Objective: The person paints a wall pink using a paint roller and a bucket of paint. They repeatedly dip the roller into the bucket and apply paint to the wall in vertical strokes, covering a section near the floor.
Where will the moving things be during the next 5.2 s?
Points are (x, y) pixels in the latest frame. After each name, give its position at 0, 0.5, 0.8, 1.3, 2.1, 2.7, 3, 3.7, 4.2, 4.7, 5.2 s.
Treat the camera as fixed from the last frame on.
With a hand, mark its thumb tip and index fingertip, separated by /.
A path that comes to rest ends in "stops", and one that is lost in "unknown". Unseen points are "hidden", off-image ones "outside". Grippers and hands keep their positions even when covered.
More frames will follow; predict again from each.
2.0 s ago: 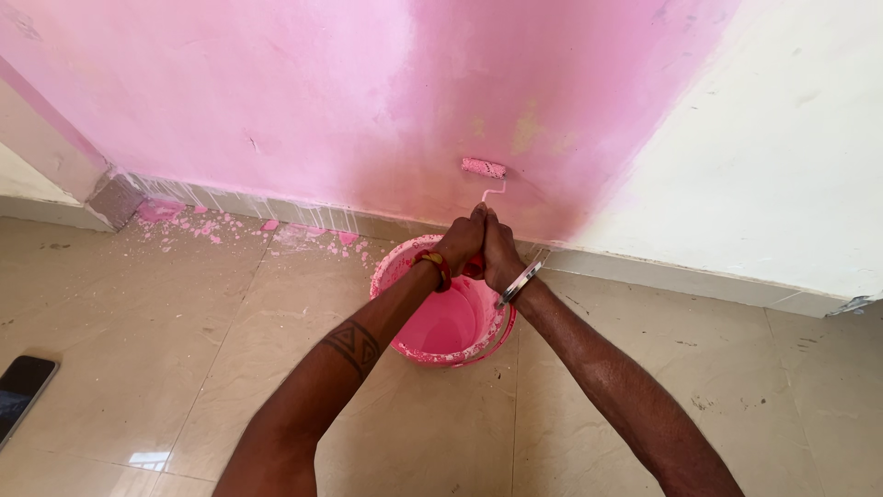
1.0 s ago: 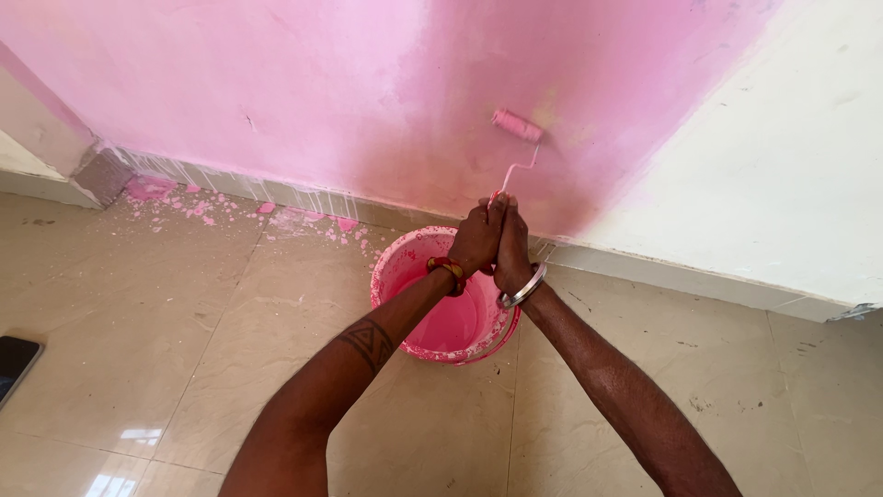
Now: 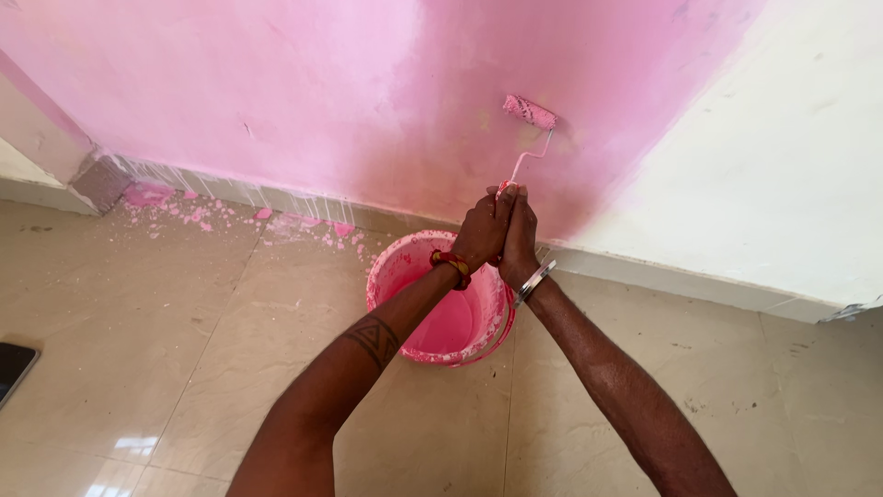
small pink paint roller: (530, 113) (489, 174) (491, 182) (547, 103) (493, 165) (516, 102) (497, 131) (526, 76) (498, 131) (495, 140) (513, 110)
left hand: (511, 184)/(508, 208) (485, 216)/(496, 246) (486, 211)/(494, 248) (516, 178)/(514, 195) (490, 202)/(501, 235) (503, 177)/(498, 193) (493, 196)/(496, 220) (505, 168)/(504, 184) (491, 193)/(498, 215) (487, 195)/(498, 214) (498, 181)/(505, 211)
right hand: (526, 187)/(491, 194) (498, 219)/(475, 233) (498, 218)/(477, 235) (535, 177)/(497, 182) (502, 204)/(482, 225) (519, 176)/(481, 184) (508, 197)/(477, 212) (523, 169)/(486, 173) (505, 196)/(475, 210) (504, 195)/(478, 211) (514, 184)/(482, 195)

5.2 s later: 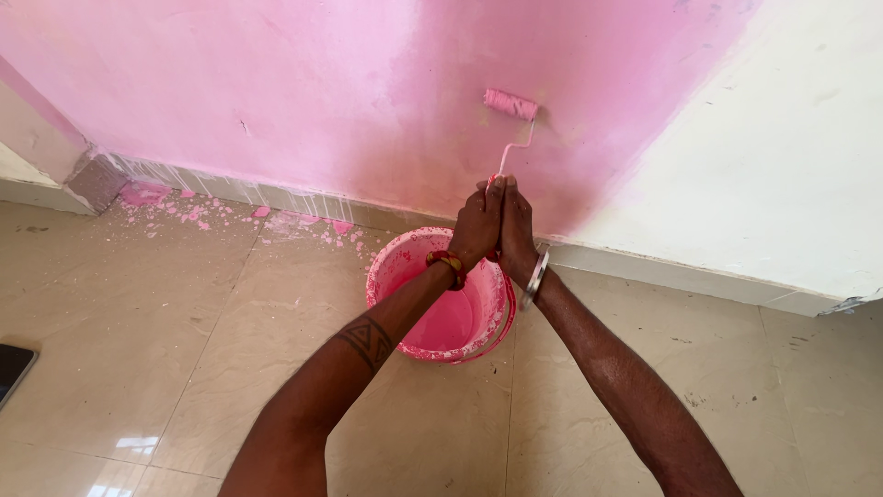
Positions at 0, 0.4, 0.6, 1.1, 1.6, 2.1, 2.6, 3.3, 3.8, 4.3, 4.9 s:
small pink paint roller: (512, 105) (494, 144) (488, 161) (531, 73) (499, 134) (505, 110) (514, 109) (499, 148) (541, 100) (506, 158) (549, 80)
left hand: (497, 177)/(504, 207) (488, 198)/(503, 218) (486, 197)/(503, 225) (507, 161)/(510, 181) (491, 192)/(505, 215) (498, 176)/(503, 197) (501, 180)/(506, 204) (498, 191)/(508, 222) (524, 171)/(526, 179) (503, 199)/(518, 227) (519, 166)/(524, 181)
right hand: (513, 180)/(481, 191) (505, 197)/(477, 218) (499, 196)/(480, 221) (528, 161)/(491, 172) (508, 192)/(480, 211) (515, 177)/(484, 190) (516, 181)/(485, 193) (511, 190)/(493, 208) (544, 165)/(507, 181) (517, 196)/(495, 216) (540, 163)/(504, 173)

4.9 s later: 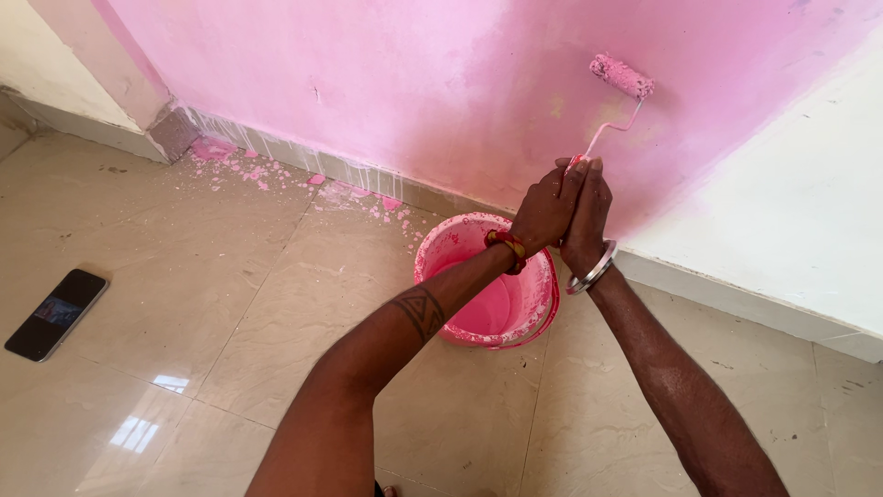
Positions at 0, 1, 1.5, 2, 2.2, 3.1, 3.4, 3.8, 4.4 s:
small pink paint roller: (622, 77) (574, 118) (566, 128) (569, 124) (621, 65) (559, 136) (601, 82) (572, 120) (597, 88)
left hand: (577, 163)/(578, 180) (555, 179)/(556, 195) (550, 186)/(559, 211) (555, 180)/(559, 201) (578, 157)/(577, 169) (552, 185)/(562, 213) (571, 161)/(573, 178) (556, 184)/(556, 198) (568, 168)/(570, 185)
right hand: (600, 163)/(559, 169) (572, 179)/(539, 196) (567, 185)/(540, 206) (572, 179)/(543, 197) (601, 158)/(560, 163) (567, 183)/(543, 207) (592, 159)/(553, 172) (573, 184)/(538, 200) (592, 164)/(554, 178)

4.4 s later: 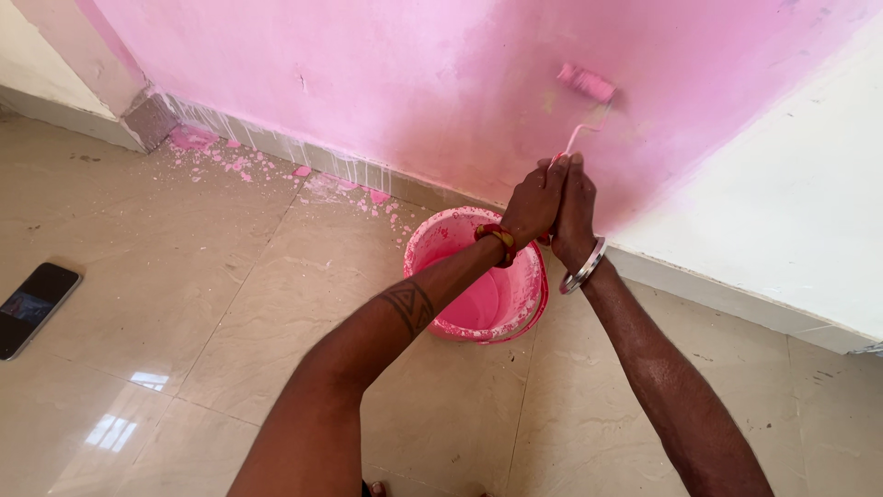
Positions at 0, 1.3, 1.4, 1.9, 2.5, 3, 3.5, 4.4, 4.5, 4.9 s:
small pink paint roller: (586, 83) (598, 72) (595, 82) (569, 112) (559, 130) (604, 87) (582, 105) (551, 142) (545, 149) (612, 71)
left hand: (556, 164)/(558, 180) (564, 158)/(566, 175) (563, 160)/(564, 180) (547, 180)/(551, 190) (548, 183)/(550, 204) (571, 163)/(573, 175) (558, 174)/(558, 184) (543, 192)/(550, 216) (542, 192)/(550, 218) (570, 164)/(572, 177)
right hand: (581, 160)/(543, 173) (587, 155)/(547, 164) (583, 159)/(545, 168) (565, 177)/(529, 192) (565, 182)/(537, 200) (590, 161)/(549, 171) (575, 171)/(537, 186) (555, 188)/(532, 209) (552, 190)/(530, 211) (594, 159)/(555, 168)

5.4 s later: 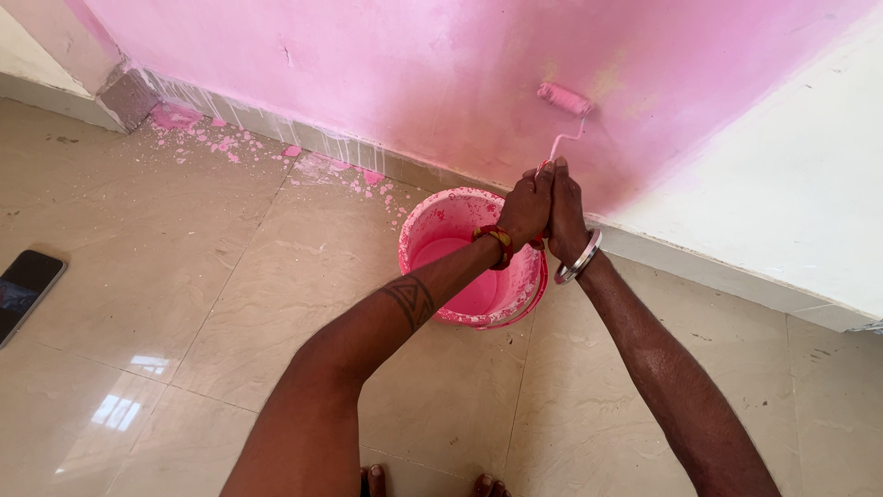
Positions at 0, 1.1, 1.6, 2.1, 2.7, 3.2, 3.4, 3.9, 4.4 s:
small pink paint roller: (566, 99) (563, 100) (544, 127) (577, 86) (539, 139) (581, 69) (563, 90) (537, 133) (563, 68)
left hand: (548, 163)/(551, 180) (550, 162)/(552, 178) (542, 169)/(551, 197) (555, 155)/(559, 168) (538, 173)/(548, 206) (558, 143)/(561, 150) (547, 155)/(553, 173) (536, 164)/(545, 199) (549, 141)/(558, 155)
right hand: (564, 160)/(531, 181) (564, 160)/(531, 180) (554, 166)/(532, 193) (573, 151)/(536, 169) (549, 173)/(527, 198) (577, 139)/(538, 156) (564, 153)/(527, 174) (548, 163)/(525, 190) (567, 138)/(531, 157)

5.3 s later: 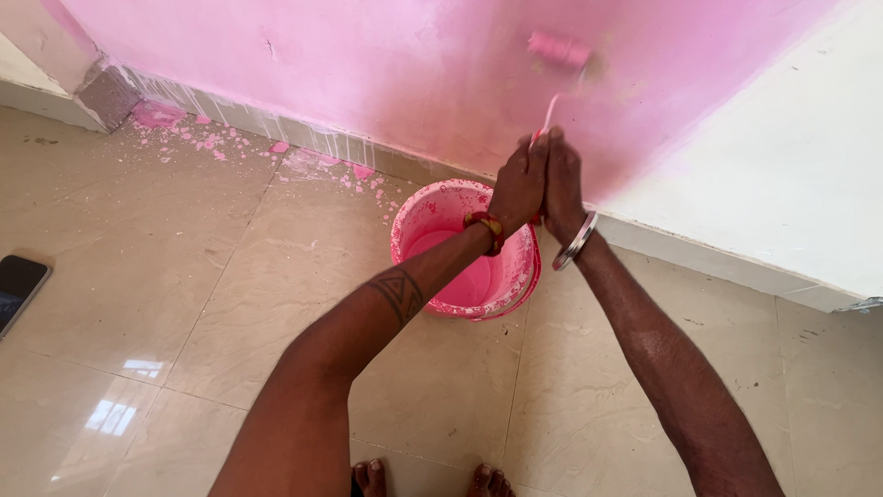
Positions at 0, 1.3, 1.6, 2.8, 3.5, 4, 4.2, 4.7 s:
small pink paint roller: (559, 50) (540, 44) (518, 85) (541, 86) (594, 27) (544, 114) (534, 138) (604, 40)
left hand: (539, 139)/(542, 150) (530, 133)/(541, 142) (517, 153)/(533, 172) (529, 152)/(537, 173) (551, 132)/(557, 139) (535, 167)/(539, 192) (527, 171)/(534, 208) (559, 141)/(564, 144)
right hand: (559, 135)/(524, 151) (548, 128)/(518, 146) (530, 144)/(508, 169) (545, 149)/(515, 171) (575, 126)/(538, 136) (549, 164)/(522, 186) (540, 170)/(522, 197) (583, 135)/(546, 144)

